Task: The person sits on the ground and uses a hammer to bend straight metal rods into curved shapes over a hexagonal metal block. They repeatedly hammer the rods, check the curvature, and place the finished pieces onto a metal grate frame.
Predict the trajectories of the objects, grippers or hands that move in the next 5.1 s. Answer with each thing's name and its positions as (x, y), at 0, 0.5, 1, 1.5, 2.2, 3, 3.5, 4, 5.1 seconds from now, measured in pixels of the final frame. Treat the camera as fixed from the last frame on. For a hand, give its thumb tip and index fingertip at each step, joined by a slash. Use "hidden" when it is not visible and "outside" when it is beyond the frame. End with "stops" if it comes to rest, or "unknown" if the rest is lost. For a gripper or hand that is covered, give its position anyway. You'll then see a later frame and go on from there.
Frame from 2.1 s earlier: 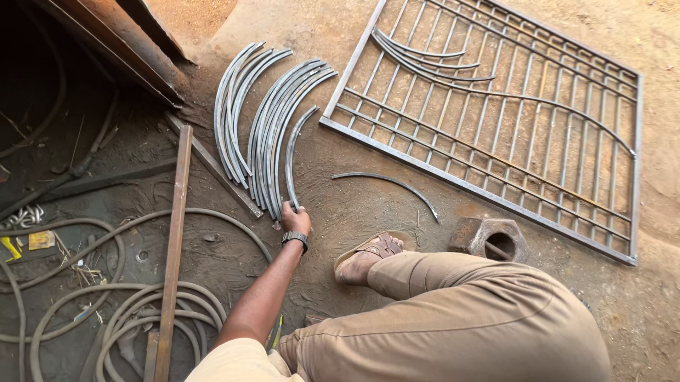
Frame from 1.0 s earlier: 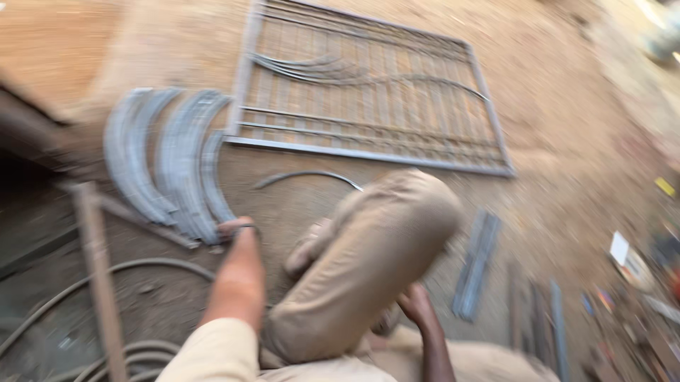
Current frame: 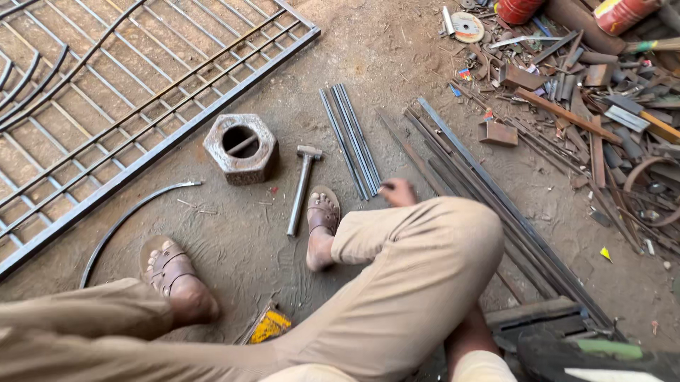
steel hammer: (302, 187) (302, 187) (302, 187) (302, 187) (306, 185) (311, 179) (309, 169) (285, 136) (293, 165)
thin steel rod: hidden (361, 138) (324, 99) (274, 160) (249, 144) (247, 147) (250, 151) (252, 118) (253, 132)
left hand: (74, 297)/(61, 305) (113, 266)/(98, 254) (298, 161)/(294, 154) (275, 170)/(285, 173) (237, 146)/(260, 143) (247, 154)/(258, 144) (252, 174)/(261, 175) (249, 163)/(253, 173) (251, 140)/(260, 147)
right hand: (380, 188)/(382, 181) (363, 197)/(365, 187) (352, 151)/(349, 147) (303, 234)/(304, 228) (290, 215)/(309, 202) (299, 194)/(301, 199) (305, 194)/(308, 200) (283, 168)/(296, 171) (294, 190)/(305, 198)

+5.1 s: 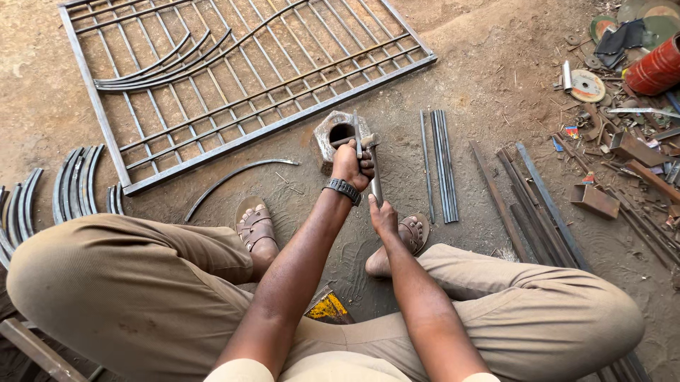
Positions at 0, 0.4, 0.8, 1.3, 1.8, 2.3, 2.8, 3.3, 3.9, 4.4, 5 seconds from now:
steel hammer: (375, 173) (375, 178) (374, 179) (376, 170) (384, 145) (376, 157) (373, 171) (375, 178) (376, 179) (377, 166) (371, 129)
thin steel rod: (357, 135) (355, 140) (356, 140) (358, 137) (346, 132) (352, 131) (355, 142) (358, 135) (356, 134) (351, 159) (345, 173)
left hand: (352, 141)/(360, 148) (349, 146)/(361, 148) (350, 145)/(361, 149) (353, 142)/(361, 153) (332, 173)/(334, 190) (337, 172)/(337, 182) (350, 155)/(358, 161) (351, 139)/(362, 144) (349, 138)/(367, 139) (346, 199)/(347, 204) (331, 221)/(330, 232)
right hand: (371, 196)/(377, 207) (370, 197)/(377, 208) (369, 198)/(376, 209) (372, 194)/(375, 210) (378, 178)/(380, 187) (369, 188)/(372, 204) (370, 196)/(377, 215) (370, 194)/(375, 212) (369, 195)/(374, 213) (375, 189)/(381, 205) (374, 153)/(376, 167)

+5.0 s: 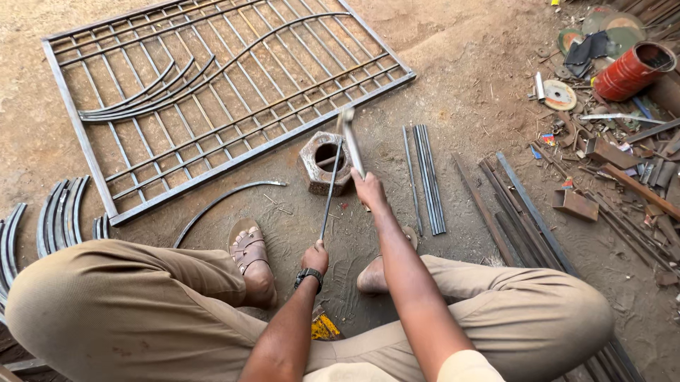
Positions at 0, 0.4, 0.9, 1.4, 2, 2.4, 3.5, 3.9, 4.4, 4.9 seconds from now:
steel hammer: (353, 146) (365, 134) (368, 129) (368, 147) (373, 189) (375, 191) (367, 136) (359, 135) (374, 160) (404, 140)
thin steel rod: (331, 191) (332, 193) (334, 193) (336, 190) (346, 181) (345, 137) (336, 184) (335, 180) (336, 186) (337, 163)
left hand: (319, 239)/(319, 251) (320, 240)/(320, 251) (324, 240)/(322, 249) (327, 241)/(322, 249) (351, 220)/(345, 228) (316, 175)/(341, 187) (326, 222)/(331, 237) (324, 221)/(329, 236) (324, 225)/(327, 233) (314, 197)/(316, 206)
right hand: (357, 170)/(361, 183) (363, 167)/(361, 179) (368, 163)/(364, 176) (367, 174)/(367, 188) (366, 201)/(367, 215) (368, 204)/(369, 220) (366, 168)/(372, 176) (360, 171)/(364, 182) (370, 176)/(368, 187) (380, 163)/(381, 166)

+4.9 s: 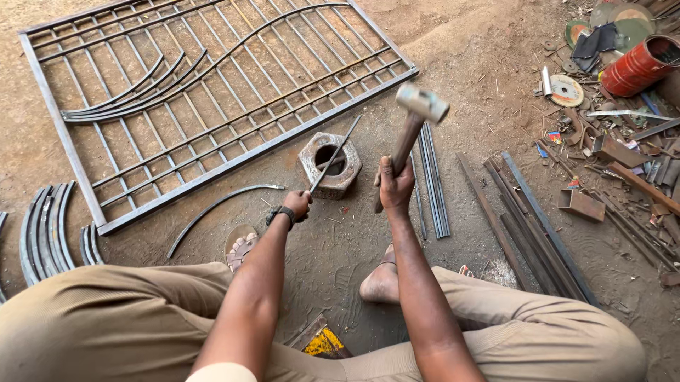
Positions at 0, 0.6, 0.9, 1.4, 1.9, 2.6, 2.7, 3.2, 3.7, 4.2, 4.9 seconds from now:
steel hammer: (408, 138) (436, 163) (346, 151) (470, 193) (385, 128) (398, 123) (490, 191) (377, 133) (352, 170) (434, 162) (357, 169)
thin steel rod: (334, 156) (356, 150) (357, 145) (351, 150) (347, 144) (337, 148) (336, 155) (327, 154) (328, 167) (326, 159) (323, 168)
left hand: (309, 191)/(311, 201) (315, 166)/(300, 175) (315, 158)/(301, 167) (309, 161)/(297, 177) (304, 158)/(290, 164) (295, 161)/(280, 163) (293, 161)/(276, 164) (289, 160)/(274, 161) (286, 163)/(269, 165) (281, 160)/(260, 165) (278, 165)/(260, 163)
right hand: (382, 162)/(382, 164) (383, 169)/(382, 158) (342, 171)/(352, 178) (385, 169)/(391, 157) (366, 156)/(368, 163) (367, 154)/(374, 152) (387, 153)/(401, 151) (359, 168)/(365, 171) (348, 195)/(358, 197) (380, 150)/(388, 152) (350, 202)/(359, 200)

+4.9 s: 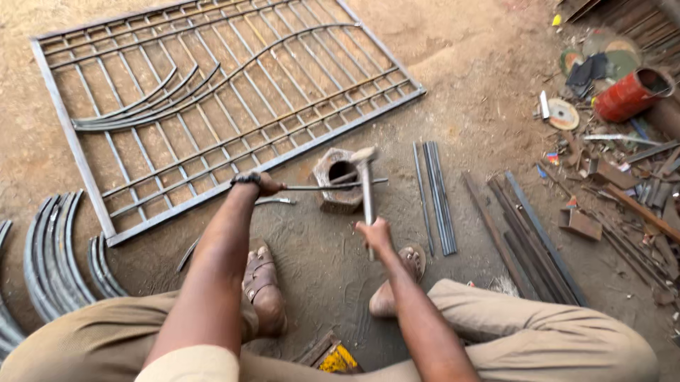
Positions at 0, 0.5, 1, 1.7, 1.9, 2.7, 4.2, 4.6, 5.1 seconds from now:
steel hammer: (365, 189) (493, 161) (486, 273) (536, 235) (392, 180) (367, 177) (389, 166) (390, 167) (459, 213)
thin steel rod: (330, 187) (324, 178) (324, 176) (316, 177) (315, 175) (310, 175) (307, 168) (329, 166) (374, 162)
left hand: (286, 184)/(267, 180) (281, 181)/(261, 187) (276, 182)/(260, 185) (268, 181)/(249, 190) (268, 181)/(250, 188) (264, 179)/(248, 184) (261, 172)/(244, 175) (287, 176)/(272, 182) (326, 180)/(317, 193)
right hand: (359, 223)/(367, 220) (426, 176)/(428, 177) (415, 214)/(424, 201) (426, 179)/(434, 181) (373, 201)/(383, 197) (368, 210)/(374, 207) (381, 188)/(386, 193) (378, 202)/(384, 209) (404, 202)/(406, 188)

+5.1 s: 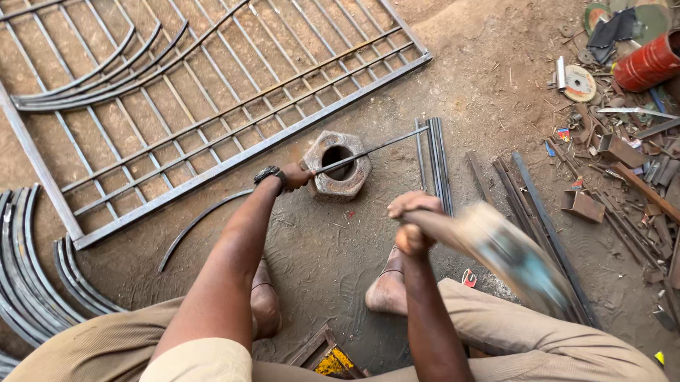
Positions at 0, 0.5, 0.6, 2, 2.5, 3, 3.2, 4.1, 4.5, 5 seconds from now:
steel hammer: (473, 240) (353, 184) (363, 178) (354, 183) (522, 256) (397, 149) (550, 222) (491, 247) (371, 176) (494, 224)
thin steel rod: (368, 153) (373, 143) (367, 145) (344, 153) (339, 158) (326, 151) (315, 159) (300, 161) stops
left hand: (316, 173)/(306, 186) (320, 168)/(310, 182) (319, 169)/(308, 184) (293, 170)/(280, 171) (282, 171)/(271, 172) (271, 168)/(262, 169) (261, 166)/(251, 170) (238, 158)/(228, 168) (243, 155)/(231, 166) (238, 145)/(223, 160)
right hand: (411, 225)/(411, 205) (352, 208)/(356, 215) (356, 205)/(357, 216) (356, 203)/(356, 209) (430, 230)/(419, 196) (386, 188)/(375, 197) (455, 225)/(441, 187) (422, 232)/(415, 194) (371, 205)/(364, 219) (430, 221)/(420, 196)

